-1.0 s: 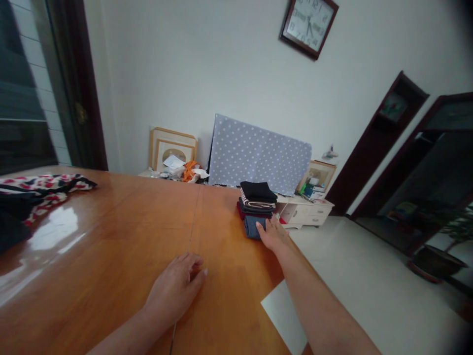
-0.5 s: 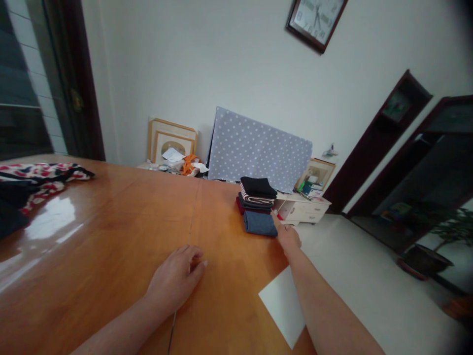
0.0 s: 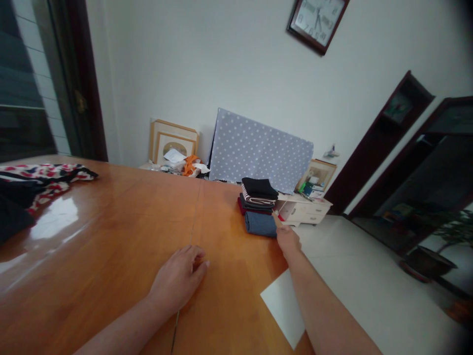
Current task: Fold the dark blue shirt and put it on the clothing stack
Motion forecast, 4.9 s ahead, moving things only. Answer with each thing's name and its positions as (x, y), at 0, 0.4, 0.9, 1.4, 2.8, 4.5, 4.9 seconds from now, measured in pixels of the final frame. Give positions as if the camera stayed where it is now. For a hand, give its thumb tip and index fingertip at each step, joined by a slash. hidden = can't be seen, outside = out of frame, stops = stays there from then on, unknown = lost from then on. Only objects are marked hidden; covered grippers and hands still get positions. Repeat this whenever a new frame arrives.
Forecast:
dark gray-blue garment: (13, 221) (13, 221) (13, 221) (13, 221) (13, 221) outside outside
left hand: (205, 262)/(202, 262) (204, 262)/(202, 262) (203, 263)/(202, 263) (202, 261)/(201, 262) outside outside unknown
right hand: (279, 228)/(278, 225) (279, 226)/(277, 222) (248, 232)/(248, 224) (204, 286)/(207, 264) unknown

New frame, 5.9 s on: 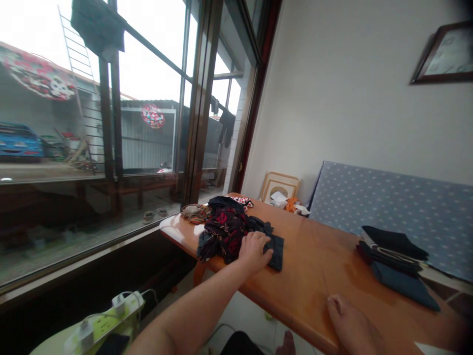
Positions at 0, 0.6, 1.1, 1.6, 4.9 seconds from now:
dark shirt with red rose print: (225, 234) (235, 225) (284, 267) (295, 282) (297, 290)
dark gray-blue garment: (262, 240) (230, 237) (230, 237) (230, 237) (219, 221)
left hand: (270, 253)/(270, 240) (238, 215)/(239, 209) (325, 320)/(329, 302) (277, 265)/(279, 257) (230, 227)/(225, 220)
right hand: (331, 301)/(330, 306) (331, 302)/(330, 308) (330, 303)/(335, 283) (325, 298)/(338, 276) (324, 305)/(323, 284)

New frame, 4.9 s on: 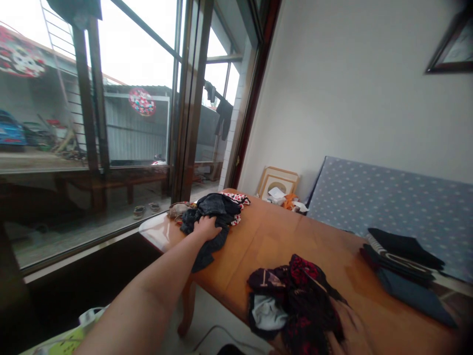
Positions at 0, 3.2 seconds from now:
dark shirt with red rose print: (297, 304) outside
dark gray-blue garment: (208, 222) (191, 265)
left hand: (221, 228)/(217, 220) outside/(319, 305)

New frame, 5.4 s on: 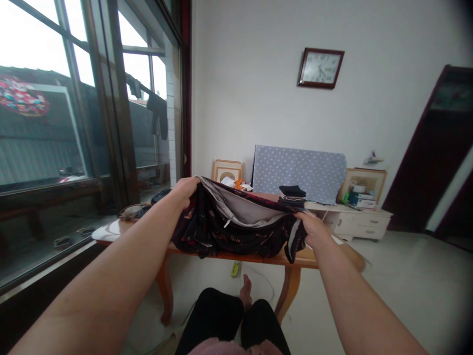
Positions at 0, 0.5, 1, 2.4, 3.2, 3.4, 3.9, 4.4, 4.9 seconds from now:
dark shirt with red rose print: (240, 227) (241, 239) (242, 244) (246, 166) (232, 218) (230, 215) (235, 219) (243, 212) (242, 217)
right hand: (292, 213)/(293, 210) (297, 213)/(297, 214) (277, 231)/(284, 221) (278, 167)/(280, 162) (274, 230)/(272, 229) (282, 230)/(282, 228) (276, 229)/(282, 226) (260, 219)/(259, 213) (272, 234)/(271, 237)

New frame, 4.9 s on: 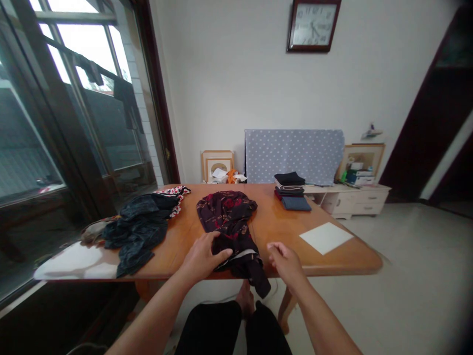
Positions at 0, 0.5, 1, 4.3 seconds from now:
dark shirt with red rose print: (230, 227) (226, 227) (214, 222) (224, 207)
left hand: (229, 253)/(221, 236) (209, 216)/(211, 212) (118, 173)/(111, 172) (178, 227)/(166, 224)
right hand: (270, 245)/(268, 247) (262, 256)/(260, 254) (301, 213)/(302, 209) (274, 222)/(276, 223)

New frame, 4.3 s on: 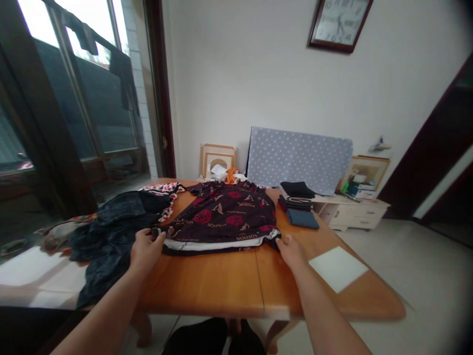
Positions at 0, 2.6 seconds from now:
dark shirt with red rose print: (224, 217) (237, 229)
left hand: (166, 236)/(153, 231) (154, 246)/(154, 242)
right hand: (280, 241)/(282, 241) (314, 261)/(314, 252)

